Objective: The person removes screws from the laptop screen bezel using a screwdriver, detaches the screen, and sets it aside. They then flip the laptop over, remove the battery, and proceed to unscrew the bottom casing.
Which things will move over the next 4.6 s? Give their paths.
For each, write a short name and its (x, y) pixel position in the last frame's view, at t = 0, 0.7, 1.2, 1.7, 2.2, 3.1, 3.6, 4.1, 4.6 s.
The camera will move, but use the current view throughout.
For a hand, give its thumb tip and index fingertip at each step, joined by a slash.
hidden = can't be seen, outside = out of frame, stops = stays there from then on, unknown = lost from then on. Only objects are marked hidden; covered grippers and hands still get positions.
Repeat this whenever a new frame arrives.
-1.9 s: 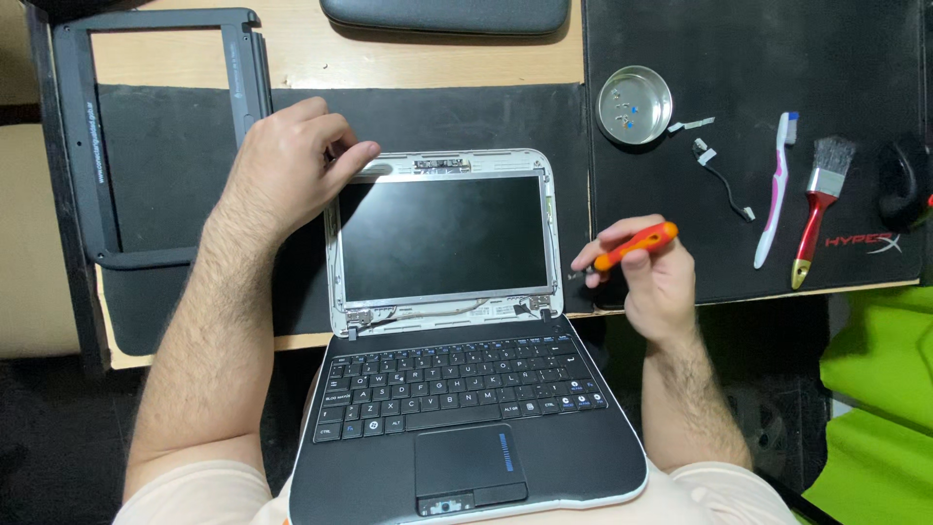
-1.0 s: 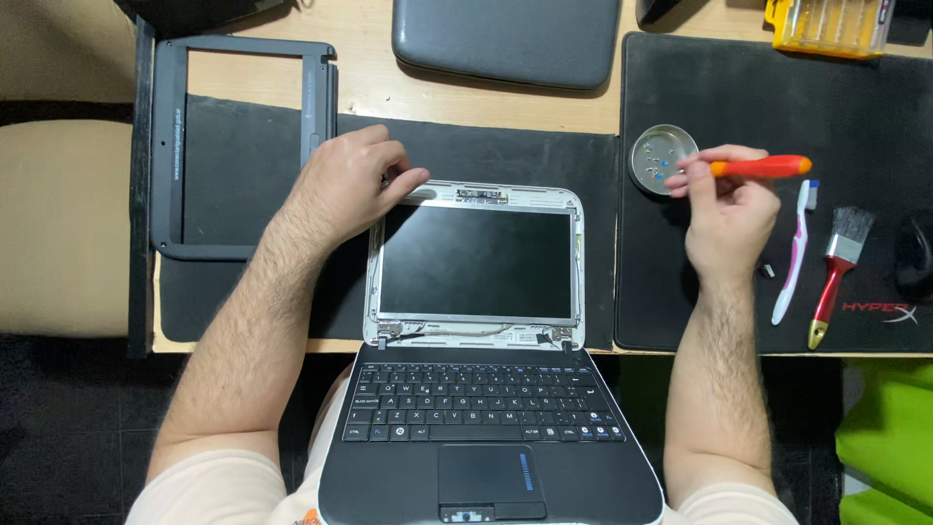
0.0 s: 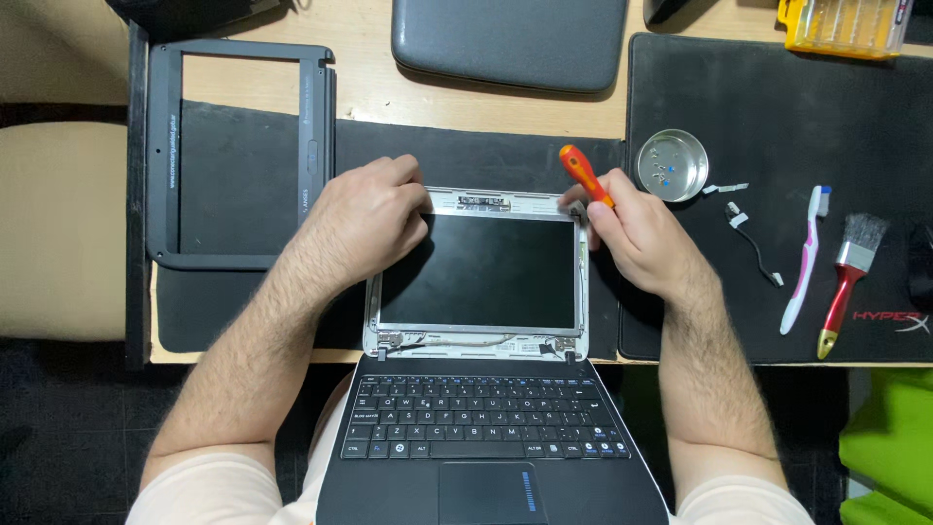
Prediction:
orange-handled screwdriver: (588, 179) (654, 155) (691, 316) (718, 336) (683, 384) (619, 316) (581, 307) stops
silver-edged LCD screen panel: (478, 271) (489, 277) (493, 335) (497, 335) (493, 391) (486, 401) stops
left hand: (414, 211)/(414, 214) (430, 233)/(441, 217) (422, 332)/(420, 321) (378, 333)/(389, 332) (368, 388)/(389, 382) (515, 352)/(502, 327) (515, 331)/(510, 334) stops
right hand: (589, 202)/(577, 206) (659, 186)/(640, 207) (591, 342)/(660, 340) (592, 338)/(667, 342) (613, 452)/(657, 398) (612, 342)/(603, 363) (548, 340)/(545, 300) (549, 346)/(577, 288) (547, 346)/(573, 280)

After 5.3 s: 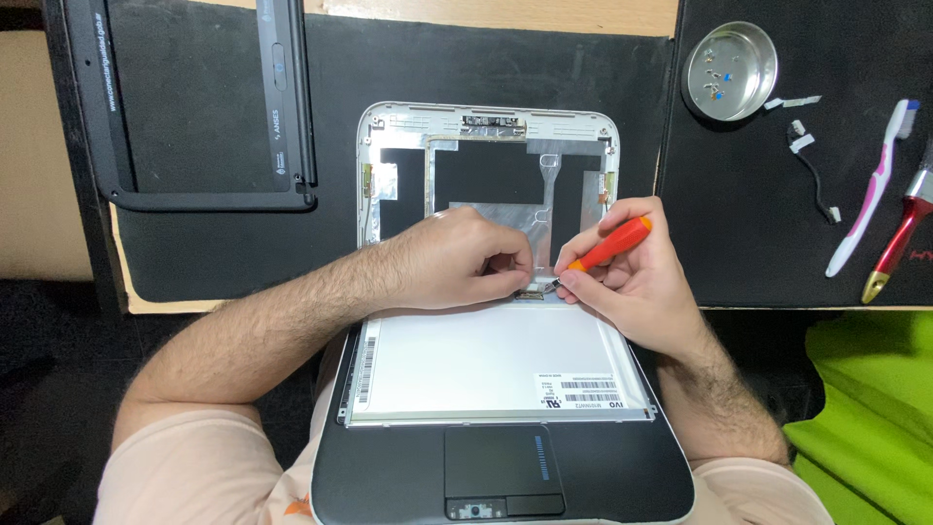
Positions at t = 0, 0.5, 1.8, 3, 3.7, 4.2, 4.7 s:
orange-handled screwdriver: (606, 248) (606, 250) (591, 264) (612, 262) (599, 268) (650, 253) (641, 306)
left hand: (525, 275)/(519, 283) (526, 276)/(518, 283) (526, 277)/(519, 283) (517, 287)/(511, 288) (509, 283)/(536, 263) (494, 255)/(504, 230) (362, 321)/(375, 306)
right hand: (567, 282)/(601, 225) (565, 289)/(603, 233) (556, 292)/(584, 251) (569, 291)/(610, 248) (570, 294)/(599, 257) (645, 244)/(652, 216) (620, 302)/(600, 310)

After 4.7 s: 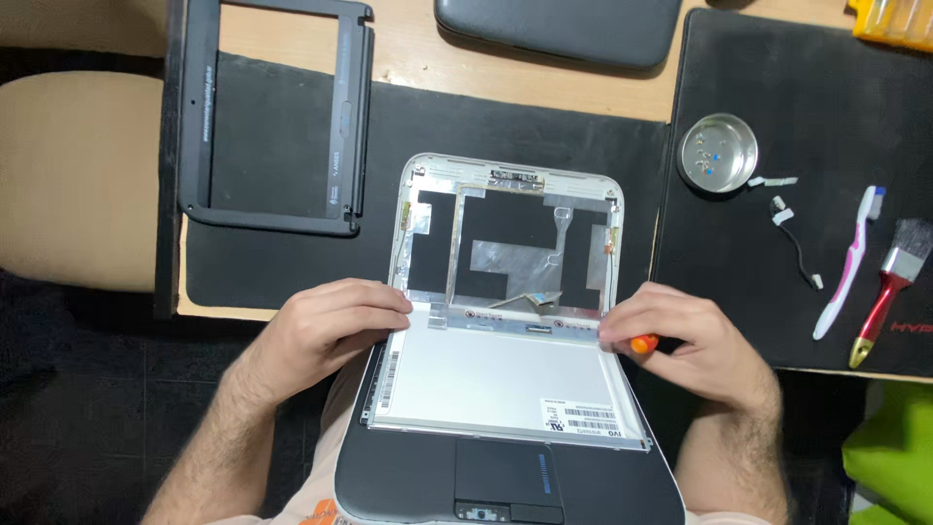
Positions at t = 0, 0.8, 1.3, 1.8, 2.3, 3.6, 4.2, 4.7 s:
orange-handled screwdriver: (640, 344) (662, 271) (643, 269) (635, 227) (650, 218) (630, 225) (630, 228) (624, 230)
silver-edged LCD screen panel: (504, 372) (517, 231) (511, 209) (485, 203) (433, 168) (261, 104) (262, 115) (270, 112)
left hand: (392, 335)/(406, 322) (388, 265)/(401, 252) (391, 257)/(405, 235) (379, 252)/(390, 241) (347, 241)/(357, 224) (253, 210)/(248, 190) (228, 276)/(233, 222) (297, 245)/(209, 184)
right hand: (621, 340)/(603, 345) (625, 276)/(631, 245) (607, 271)/(619, 218) (604, 226)/(606, 191) (624, 211)/(612, 190) (606, 225)/(593, 212) (605, 226)/(591, 215) (598, 228)/(587, 217)

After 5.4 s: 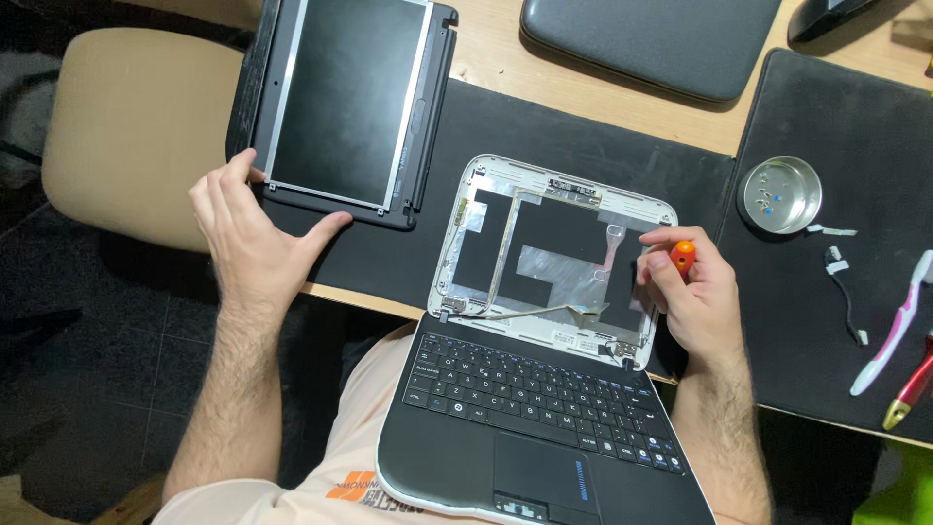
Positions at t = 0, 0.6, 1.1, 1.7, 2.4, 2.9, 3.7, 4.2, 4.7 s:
orange-handled screwdriver: (681, 258) (682, 258) (678, 259) (678, 265) (683, 262) (705, 264) (695, 343) (698, 325) (727, 270)
small white laptop with black keyboard: (534, 351) (534, 351) (534, 351) (534, 351) (534, 351) (534, 351) (538, 353) (538, 350) (565, 301)
left hand: (343, 221)/(253, 154) (400, 201)/(300, 124) (404, 212)/(315, 134) (412, 223)/(319, 119) (499, 288)/(492, 260) (521, 300)/(524, 292) (430, 286)/(441, 241) (443, 262)/(453, 231) (458, 203)/(468, 168)
right hand: (652, 252)/(644, 240) (654, 253)/(645, 246) (650, 257)/(643, 247) (649, 261)/(639, 251) (658, 258)/(644, 247) (683, 257)/(665, 254) (653, 343)/(675, 339) (656, 321)/(675, 324) (691, 257)/(702, 269)

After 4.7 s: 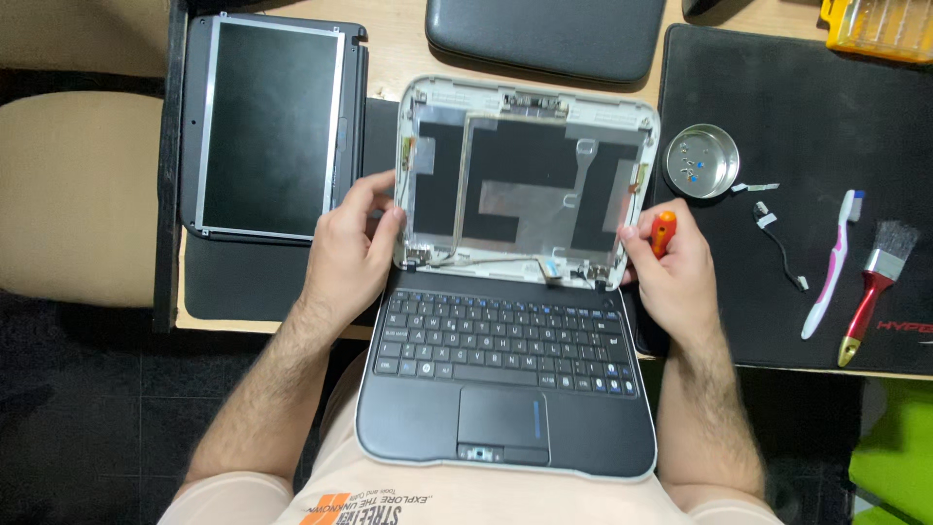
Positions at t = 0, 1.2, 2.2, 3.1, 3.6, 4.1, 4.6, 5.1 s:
orange-handled screwdriver: (662, 233) (698, 184) (679, 304) (747, 273) (579, 250) (630, 242) (668, 248) (671, 251)
small white laptop with black keyboard: (510, 289) (512, 213) (504, 285) (572, 281) (413, 246) (455, 245) (497, 261) (501, 261)
long white laptop battery: hidden hidden hidden hidden hidden (465, 180) (504, 192) (508, 195)
left hand: (393, 210)/(397, 175) (393, 144)/(395, 88) (403, 307)/(404, 271) (461, 300)/(454, 243) (260, 229)/(382, 172) (371, 242)/(340, 162) (415, 268)/(394, 184) (509, 293)/(502, 232)
right hand: (627, 227)/(640, 237) (656, 159)/(682, 181) (612, 318)/(658, 310) (749, 280)/(746, 271) (536, 255)/(565, 251) (581, 245)/(614, 236) (613, 247)/(650, 241) (616, 251)/(652, 244)

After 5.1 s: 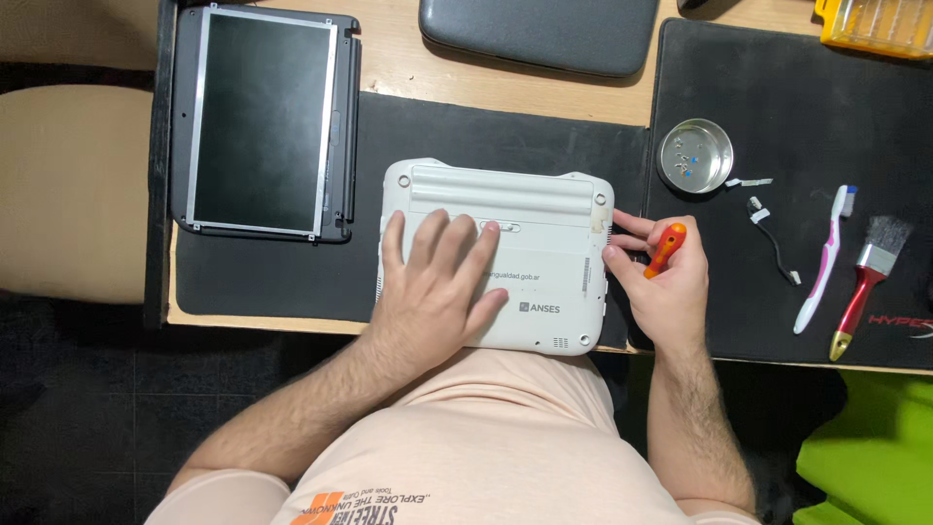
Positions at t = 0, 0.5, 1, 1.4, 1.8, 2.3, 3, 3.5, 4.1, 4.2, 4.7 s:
orange-handled screwdriver: (665, 249) (661, 251) (699, 244) (576, 268) (549, 278) (554, 274) (570, 274) (594, 225) (599, 159) stops
long white laptop battery: (500, 191) (500, 191) (500, 191) (500, 191) (500, 191) (503, 190) (515, 173) (489, 130) (482, 116) (482, 115) (476, 81)
left hand: (503, 292)/(496, 230) (525, 294)/(513, 228) (524, 295)/(514, 227) (522, 294)/(516, 227) (522, 293)/(515, 227) (525, 289)/(514, 226) (495, 172)/(484, 160) (493, 161)/(465, 97) (480, 142)/(470, 98) (474, 131)/(433, 77) (435, 109)/(418, 67)
right hand: (610, 249)/(647, 242) (601, 252)/(642, 246) (715, 210)/(690, 228) (541, 253)/(559, 254) (534, 247)/(539, 261) (534, 249)/(543, 262) (538, 244)/(555, 257) (559, 198)/(550, 178) (563, 136)/(568, 133) stops

